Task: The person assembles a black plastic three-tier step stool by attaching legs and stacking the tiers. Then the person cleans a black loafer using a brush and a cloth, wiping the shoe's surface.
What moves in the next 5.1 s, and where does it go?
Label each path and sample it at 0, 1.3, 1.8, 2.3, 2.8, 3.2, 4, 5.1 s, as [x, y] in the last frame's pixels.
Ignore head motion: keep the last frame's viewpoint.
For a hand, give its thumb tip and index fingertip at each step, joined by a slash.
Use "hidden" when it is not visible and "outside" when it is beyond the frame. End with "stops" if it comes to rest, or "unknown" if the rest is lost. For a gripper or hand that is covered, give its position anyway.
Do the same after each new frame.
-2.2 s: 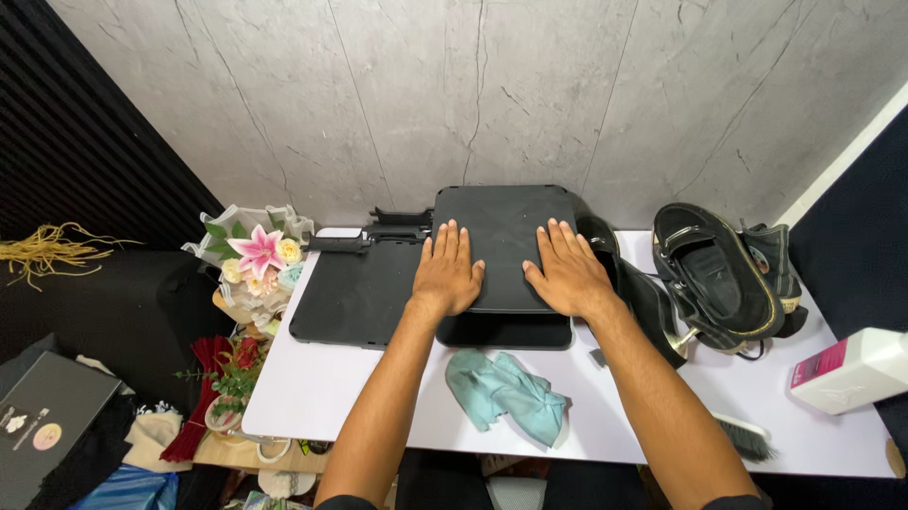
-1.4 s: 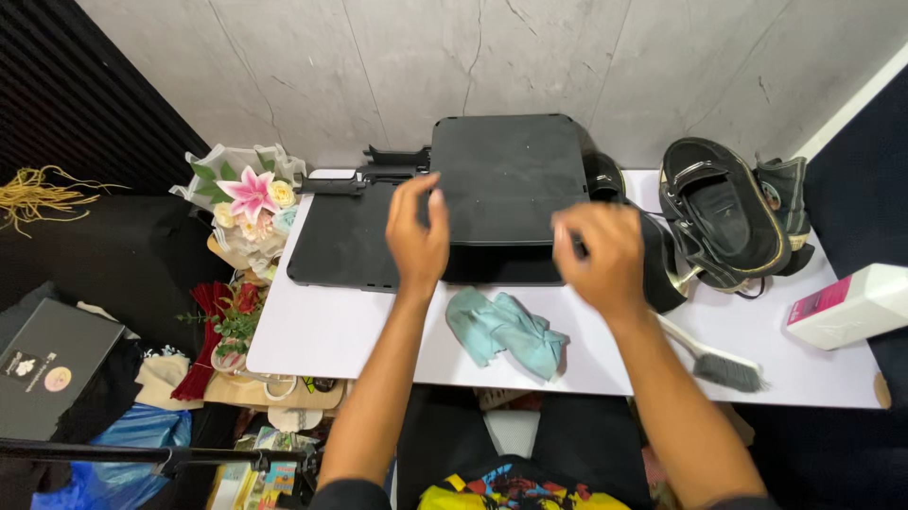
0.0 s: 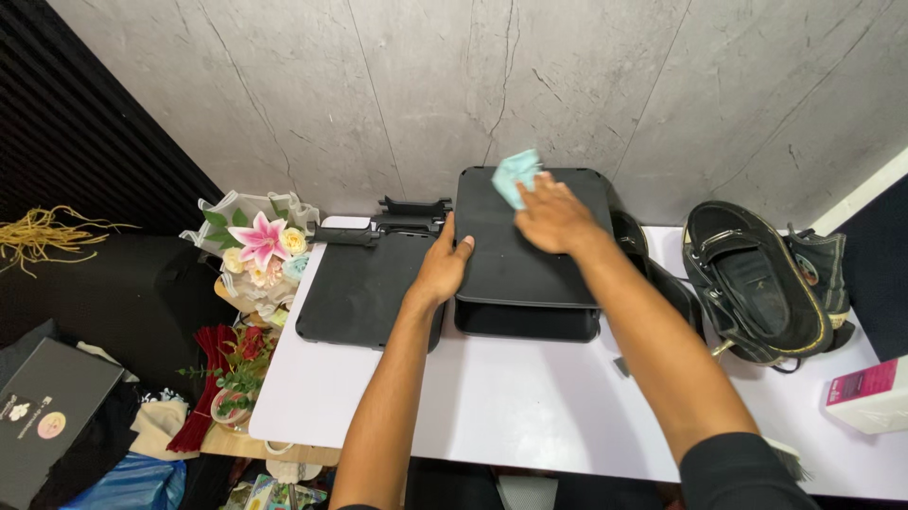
light blue cloth: [516, 177] [531, 232] [484, 179] [497, 257] [508, 177] [493, 174] [491, 267] [484, 344]
left hand: [469, 239]/[447, 214] [466, 235]/[448, 212] [464, 237]/[442, 212] [457, 235]/[446, 212] [458, 232]/[447, 211] [458, 232]/[446, 212] [457, 232]/[450, 210] [454, 320]/[455, 314]
right hand: [519, 213]/[520, 178] [560, 274]/[544, 231] [497, 220]/[491, 183] [538, 306]/[512, 260] [508, 214]/[513, 177] [503, 206]/[501, 173] [510, 313]/[498, 278] [500, 374]/[502, 342]

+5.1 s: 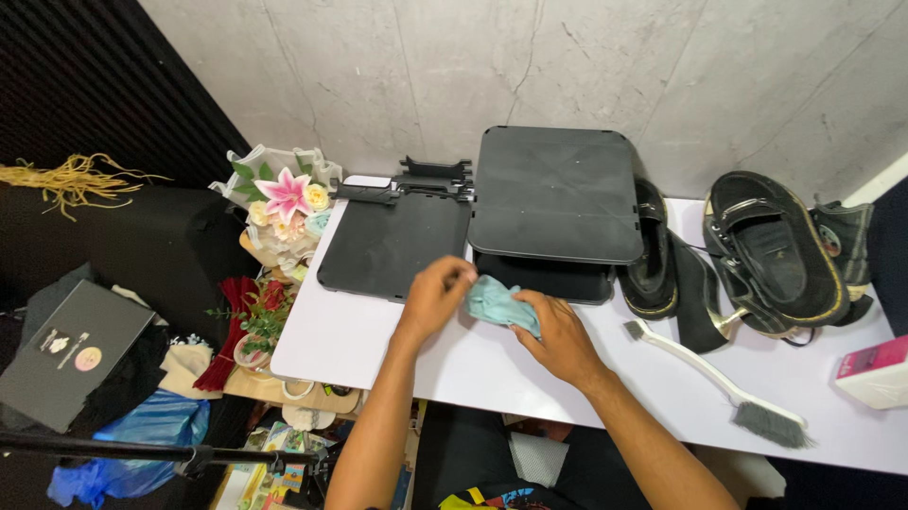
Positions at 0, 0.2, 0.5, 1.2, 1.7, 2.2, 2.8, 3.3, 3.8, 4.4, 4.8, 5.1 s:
light blue cloth: [499, 305] [482, 312] [449, 333] [462, 332] stops
black plastic corner leg: [366, 194] [366, 194] [366, 194] [366, 194] [364, 188] [383, 184] [513, 112] [610, 114] [659, 93] [656, 93] [630, 93] [631, 99]
left hand: [472, 274]/[473, 269] [477, 326]/[473, 299] [440, 339]/[439, 330] [395, 265]/[385, 254] [394, 198]/[384, 189] [388, 196]/[376, 193] [504, 157]/[503, 150] [582, 160]/[576, 146] [583, 183]/[574, 157] [580, 187]/[571, 161] stops
right hand: [514, 328]/[518, 298] [489, 331]/[492, 312] [462, 348]/[458, 335] [443, 294]/[442, 282] [454, 285]/[451, 269] [470, 291]/[466, 277] [559, 215]/[554, 203] [613, 125]/[628, 105] [662, 89]/[673, 93] [661, 86]/[679, 70] [632, 90]/[645, 78] [632, 98]/[643, 83]

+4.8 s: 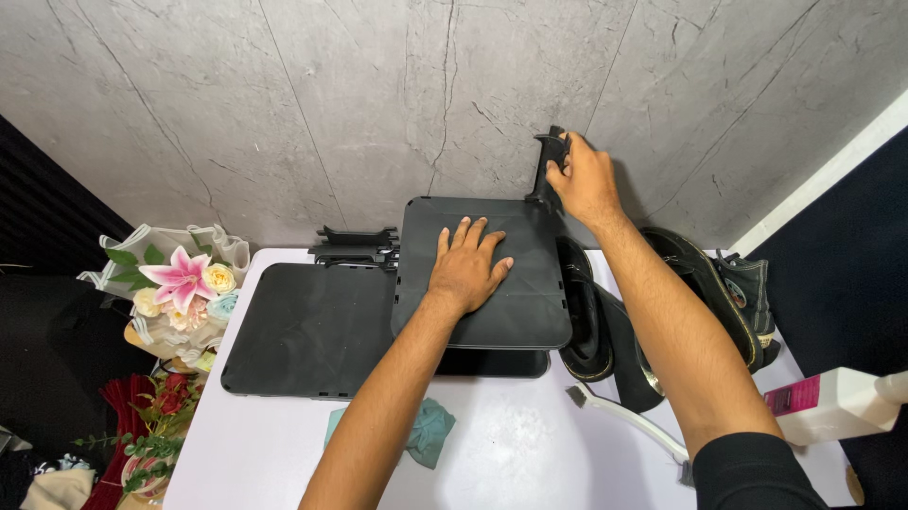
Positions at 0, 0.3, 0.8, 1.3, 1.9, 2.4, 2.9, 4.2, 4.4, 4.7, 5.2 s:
black plastic corner leg: [350, 252] [350, 252] [350, 252] [350, 252] [353, 248] [359, 245] [371, 205] [418, 161] stops
left hand: [510, 260]/[499, 234] [510, 261]/[499, 234] [512, 262]/[502, 234] [444, 233]/[438, 219] [361, 278]/[366, 242] [374, 261]/[368, 240] [373, 221]/[369, 188] [410, 150]/[403, 127] [409, 151]/[403, 125] [416, 149]/[411, 122] [414, 156]/[411, 126]
right hand: [551, 164]/[561, 153] [551, 171]/[560, 156] [553, 172]/[567, 174] [518, 239]/[527, 227] [489, 254]/[491, 238] stops

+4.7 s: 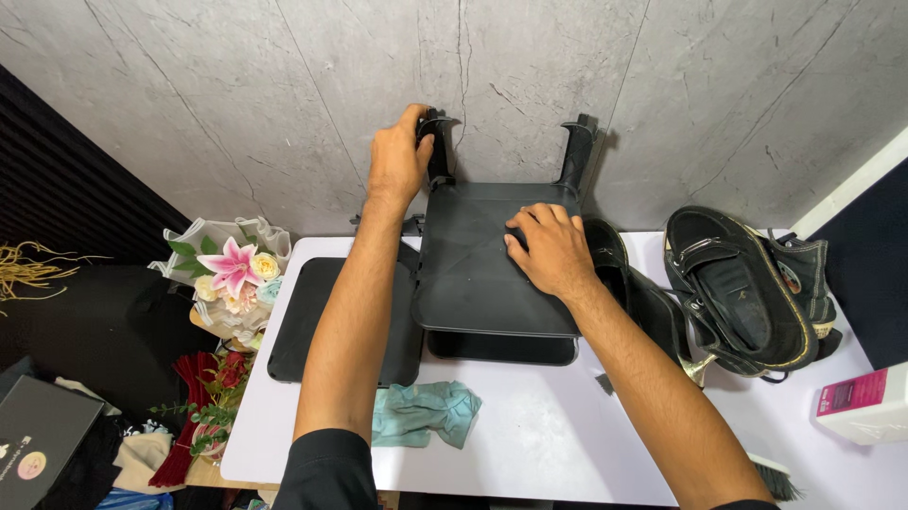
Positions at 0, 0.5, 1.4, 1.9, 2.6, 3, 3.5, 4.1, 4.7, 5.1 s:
black three-pronged side support: [410, 225] [410, 225] [410, 225] [410, 225] [410, 225] [373, 234] [348, 266] [354, 223] [511, 236] [587, 238]
black three-pronged side support: [407, 256] [407, 256] [407, 256] [407, 256] [407, 256] [413, 252] [400, 264] [376, 231] [453, 256] [454, 245]
left hand: [430, 138]/[424, 111] [429, 145]/[424, 114] [432, 152]/[419, 148] [426, 194]/[420, 184] [407, 273]/[416, 230] [403, 261]/[424, 242] [392, 266]/[393, 254] [400, 202]/[384, 202] [511, 224]/[498, 218] [457, 209]/[457, 163]
right hand: [509, 243]/[513, 227] [509, 242]/[513, 227] [510, 243]/[514, 228] [510, 243]/[513, 229] [509, 242]/[511, 227] [506, 243]/[510, 228] [507, 243]/[510, 228] [506, 232]/[506, 213] [526, 214]/[529, 180] [592, 197]/[574, 175]

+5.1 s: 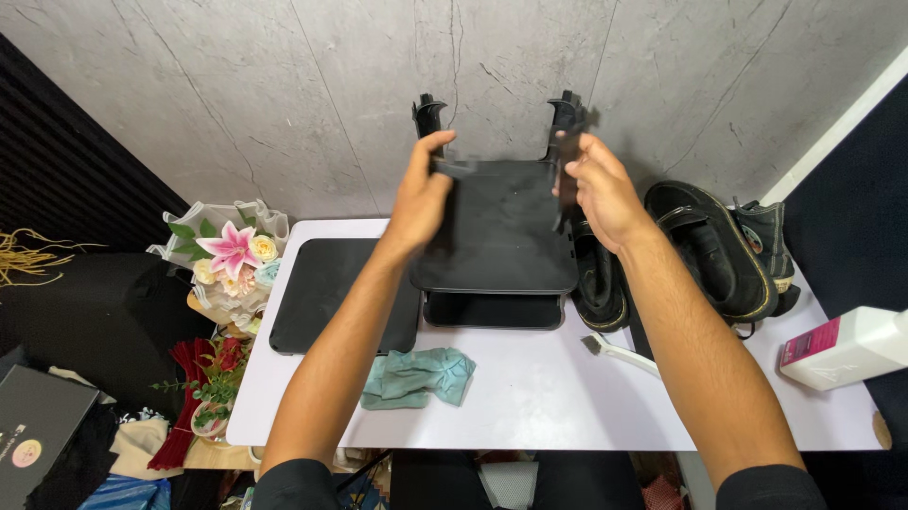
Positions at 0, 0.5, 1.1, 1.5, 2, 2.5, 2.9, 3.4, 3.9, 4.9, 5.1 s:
black three-pronged side support: [565, 177] [591, 189] [580, 195] [580, 197] [587, 201] [587, 195] [588, 191] stops
black three-pronged side support: [445, 203] [399, 215] [401, 216] [404, 216] [401, 194] [400, 197] [400, 194] [399, 200] [394, 206] stops
left hand: [448, 175]/[447, 131] [374, 151]/[401, 139] [374, 152]/[399, 139] [382, 152]/[407, 141] [423, 176]/[423, 170] [414, 186]/[421, 208] [411, 187]/[420, 211] [412, 188]/[419, 211] [392, 225]/[374, 197] [290, 320]/[263, 312] [264, 313]/[256, 310]
right hand: [572, 159]/[555, 141] [626, 155]/[587, 174] [601, 174]/[578, 189] [599, 178]/[577, 193] [602, 185]/[579, 200] [561, 188]/[572, 203] [567, 180]/[569, 207] [566, 182]/[569, 203] [518, 245]/[532, 211] [393, 344]/[399, 319] [387, 343]/[388, 316]

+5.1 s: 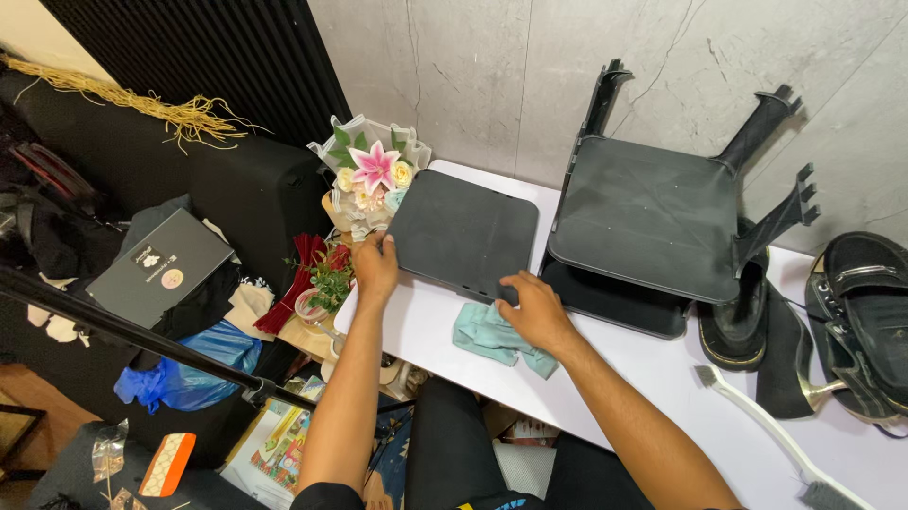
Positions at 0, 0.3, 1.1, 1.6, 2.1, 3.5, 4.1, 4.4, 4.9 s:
light blue cloth: [497, 336] [497, 336] [497, 336] [579, 290] [710, 151] [627, 216] [701, 191] [615, 233] [670, 238]
black square plastic tier panel: [461, 234] [436, 219] [468, 95] [573, 80] [680, 225] [641, 256] [615, 255] [601, 208] [579, 185]
left hand: [391, 236]/[383, 232] [350, 218]/[359, 220] [363, 173]/[350, 136] [463, 145]/[461, 127] [587, 265]/[577, 201] [555, 255]/[565, 244] [542, 248]/[552, 250] [508, 225]/[515, 204] [508, 224]/[490, 188]
right hand: [496, 303]/[503, 278] [498, 278]/[500, 258] [542, 276]/[556, 263] [620, 311]/[623, 301] [718, 203]/[742, 150] [638, 274]/[657, 221] [678, 250]/[709, 202] [641, 293]/[649, 240] [698, 280]/[705, 249]

